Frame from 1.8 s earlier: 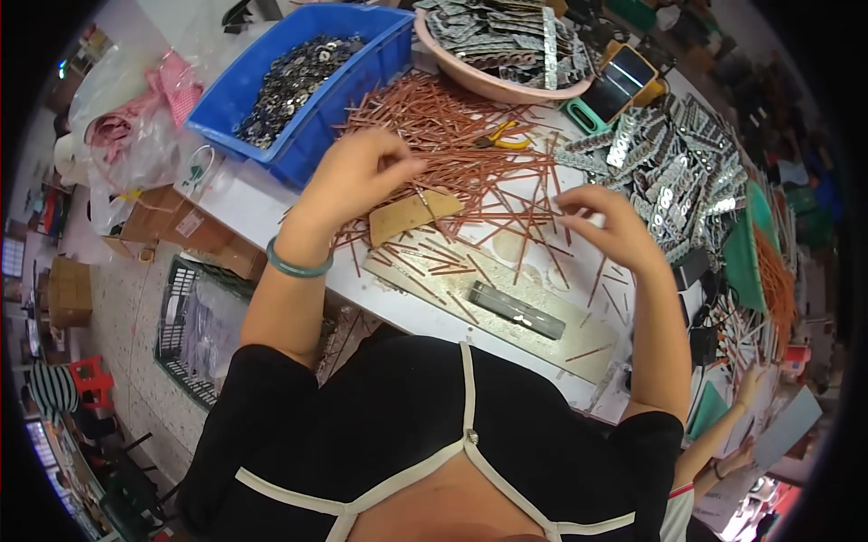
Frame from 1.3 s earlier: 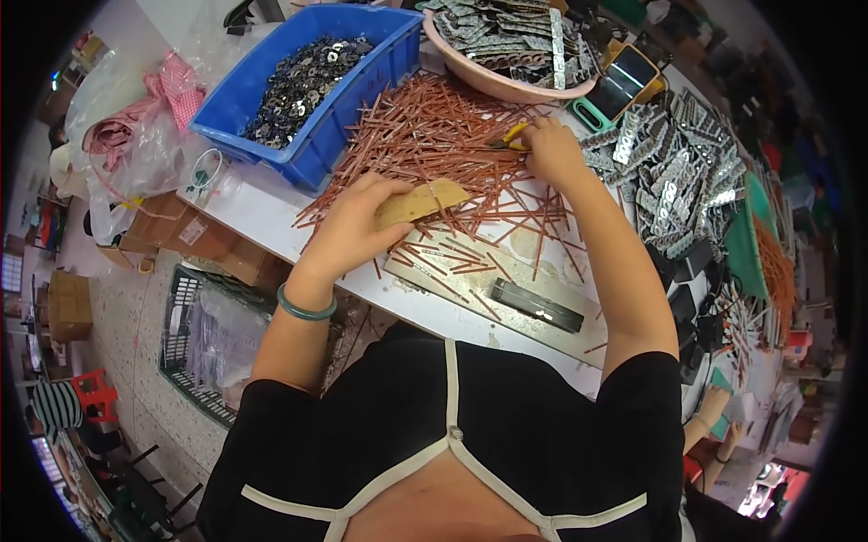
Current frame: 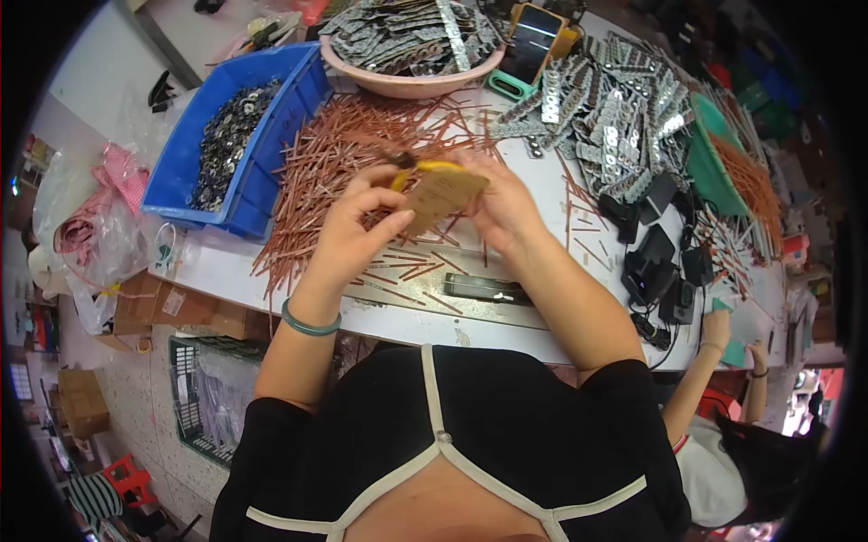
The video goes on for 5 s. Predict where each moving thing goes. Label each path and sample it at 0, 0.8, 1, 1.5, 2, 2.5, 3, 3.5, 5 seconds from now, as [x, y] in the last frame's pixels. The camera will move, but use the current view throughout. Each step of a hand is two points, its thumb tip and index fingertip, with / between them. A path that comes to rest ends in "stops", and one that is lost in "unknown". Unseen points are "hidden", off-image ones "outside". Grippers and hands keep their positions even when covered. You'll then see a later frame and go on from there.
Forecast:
yellow-handled pliers: [414, 167] [484, 216] [511, 208] [540, 200] [541, 200] [525, 203] [525, 199] [525, 199] [563, 207]
tan cardboard piece: [442, 198] [497, 273] [520, 251] [552, 234] [549, 237] [533, 230] [532, 224] [533, 222] [580, 228]
small black device with strap: [643, 280] [643, 280] [643, 280] [606, 291] [623, 270] stops
black box with orange label: [678, 301] [678, 301] [678, 301] [678, 301] [672, 299] [686, 320] [676, 315] [678, 305] [676, 299]
left hand: [393, 211]/[397, 194] [452, 259]/[458, 259] [486, 240]/[492, 244] [524, 222]/[522, 221] [525, 224]/[523, 224] [510, 225]/[508, 225] [509, 219]/[508, 222] [510, 217]/[509, 220] [561, 52]/outside
right hand: [465, 149]/[449, 153] [485, 288]/[485, 218] [632, 263]/[674, 238] [606, 303]/[631, 277] [665, 304]/[694, 299] [668, 337]/[708, 316] [651, 335]/[704, 312] [655, 321]/[703, 303] [563, 290]/[560, 267]

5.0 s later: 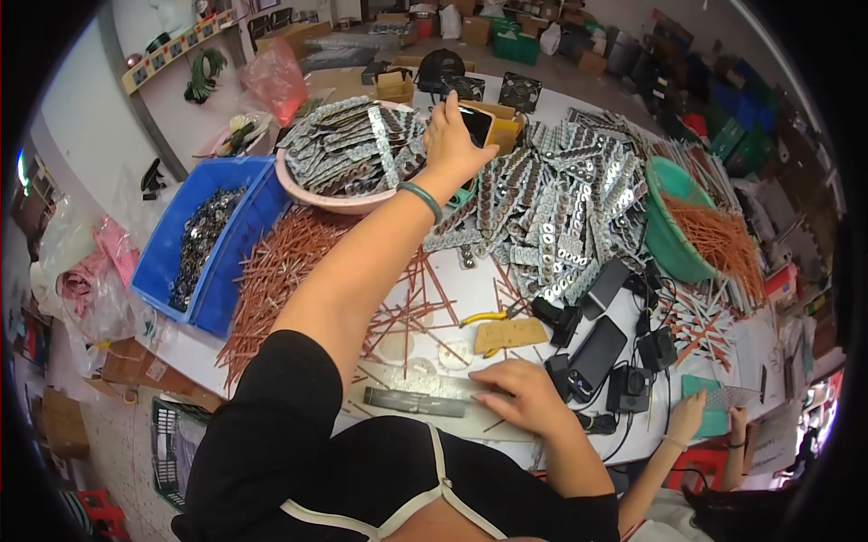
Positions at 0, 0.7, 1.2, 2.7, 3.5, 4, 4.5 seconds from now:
large bundle of copper strips: [285, 271] [285, 271] [285, 271] [317, 289] [299, 289] [289, 288] [288, 301]
left hand: [491, 150]/[450, 96] [483, 149]/[460, 93] [319, 291]/[313, 254] [292, 273]/[266, 248] [288, 297]/[284, 254] [279, 303]/[270, 256] [281, 334]/[272, 280]
right hand: [483, 398]/[477, 377] [501, 410]/[503, 385] [497, 398]/[497, 375] [348, 313]/[376, 283] [293, 262]/[294, 267] [287, 246]/[280, 253] [292, 272]/[289, 270]

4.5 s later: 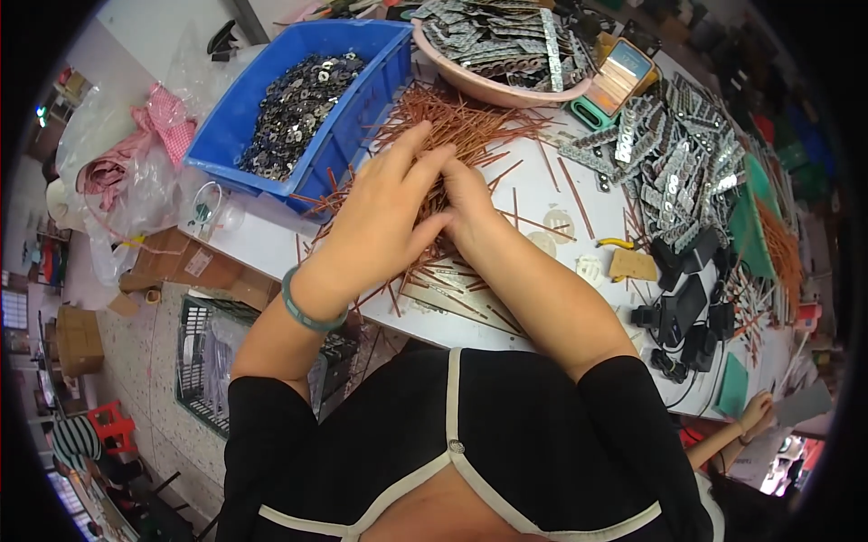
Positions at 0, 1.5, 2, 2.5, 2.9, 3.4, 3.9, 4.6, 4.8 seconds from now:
large bundle of copper strips: [434, 183] [498, 211] [766, 153] [806, 238] [759, 218] hidden hidden hidden hidden
bundle of copper strips: hidden hidden [434, 140] [434, 140] [434, 140] [434, 140] [443, 130] [427, 175] [425, 191]
left hand: [433, 221]/[451, 152] [428, 282]/[450, 240] [427, 273]/[444, 244] [405, 276]/[415, 252] [414, 264]/[423, 243] [430, 238]/[435, 216] [428, 135]/[402, 109] [391, 289]/[379, 210] [402, 249]/[381, 190]
right hand: [431, 151]/[419, 148] [564, 141]/[538, 134] [809, 174]/[794, 156] [823, 246]/[818, 254] [801, 217]/[805, 225] [788, 202]/[793, 204] [516, 193]/[513, 143] [430, 112]/[434, 92] [430, 152]/[434, 121]

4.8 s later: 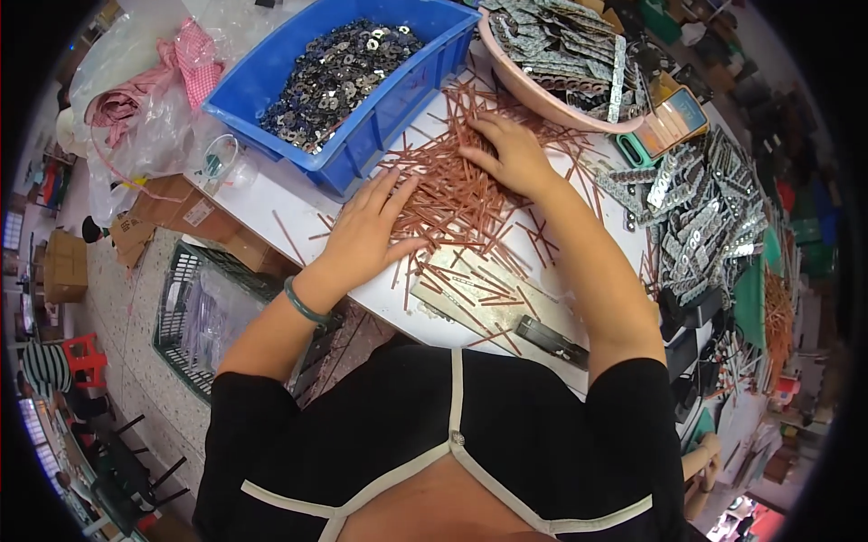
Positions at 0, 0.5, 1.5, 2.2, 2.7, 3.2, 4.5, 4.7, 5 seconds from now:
bundle of copper strips: [454, 190] [488, 177] [477, 178] [477, 182] [511, 179] [632, 172] [788, 333] [756, 268] hidden
left hand: [421, 245]/[412, 180] [464, 209]/[437, 144] [481, 159]/[444, 127] [502, 158]/[496, 156] [498, 212]/[506, 179] [478, 290]/[503, 283] [470, 246]/[495, 223] [458, 270]/[478, 235] [466, 263]/[491, 229]
right hand: [468, 150]/[478, 119] [524, 201]/[549, 176] [528, 181]/[515, 178] [508, 139]/[492, 142] [511, 142]/[507, 143] [646, 137]/[643, 139] [794, 325]/[792, 342] [768, 262]/[759, 274] [782, 295]/[786, 306]

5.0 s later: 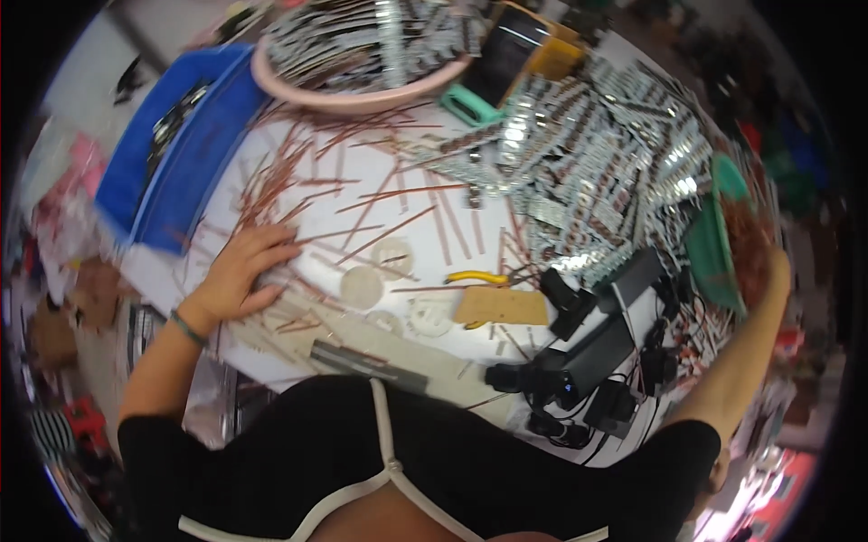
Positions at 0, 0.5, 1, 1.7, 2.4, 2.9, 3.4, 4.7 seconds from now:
small bundle of copper strips: hidden [275, 241] [288, 252] [251, 246] [267, 224] [270, 222] [251, 223] [274, 192]
left hand: [276, 291]/[292, 251] [298, 156]/[299, 132] [326, 137]/[314, 108] [299, 248]/[315, 211] [239, 339]/[230, 282] [234, 296]/[247, 253] [256, 341]/[240, 316] [244, 254]/[253, 227]
right hand: [761, 235]/[769, 246] [516, 223]/[512, 177] [367, 146]/[395, 119] [509, 268]/[525, 228] [564, 308]/[573, 287] [570, 302]/[578, 284] [580, 299]/[586, 280] [561, 295]/[566, 276]

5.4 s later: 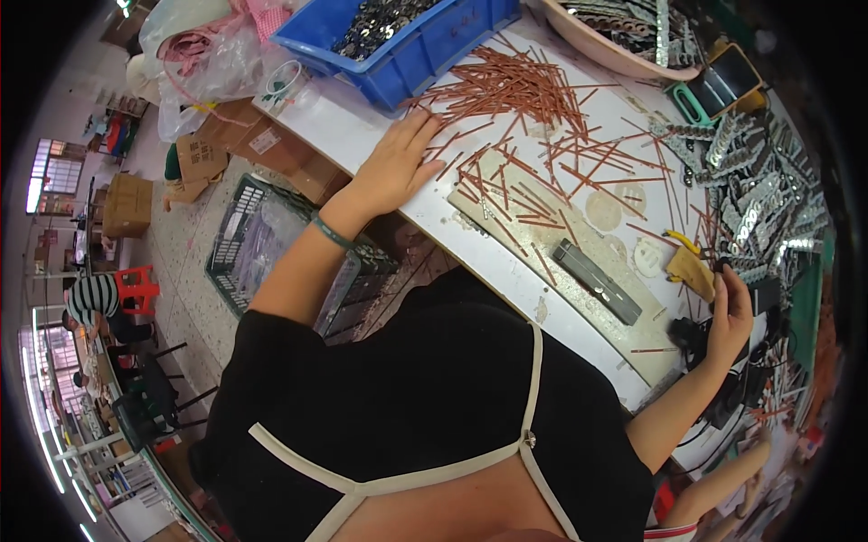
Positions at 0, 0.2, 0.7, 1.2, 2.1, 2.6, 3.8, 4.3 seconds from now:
small bundle of copper strips: [509, 87] [518, 87] [539, 95] [556, 109] [553, 105] [523, 105] [607, 115] hidden
left hand: [439, 163]/[434, 116] [481, 128]/[474, 81] [540, 62]/[534, 42] [528, 90]/[521, 60] [536, 104]/[525, 90] [527, 83]/[537, 88] [499, 73]/[507, 72] [480, 66]/[488, 66]
right hand: [720, 284]/[724, 268] [721, 282]/[726, 267] [650, 220]/[673, 198] [590, 168]/[612, 145] [566, 138]/[575, 132] [534, 64]/[528, 94] [620, 76]/[602, 80] unknown

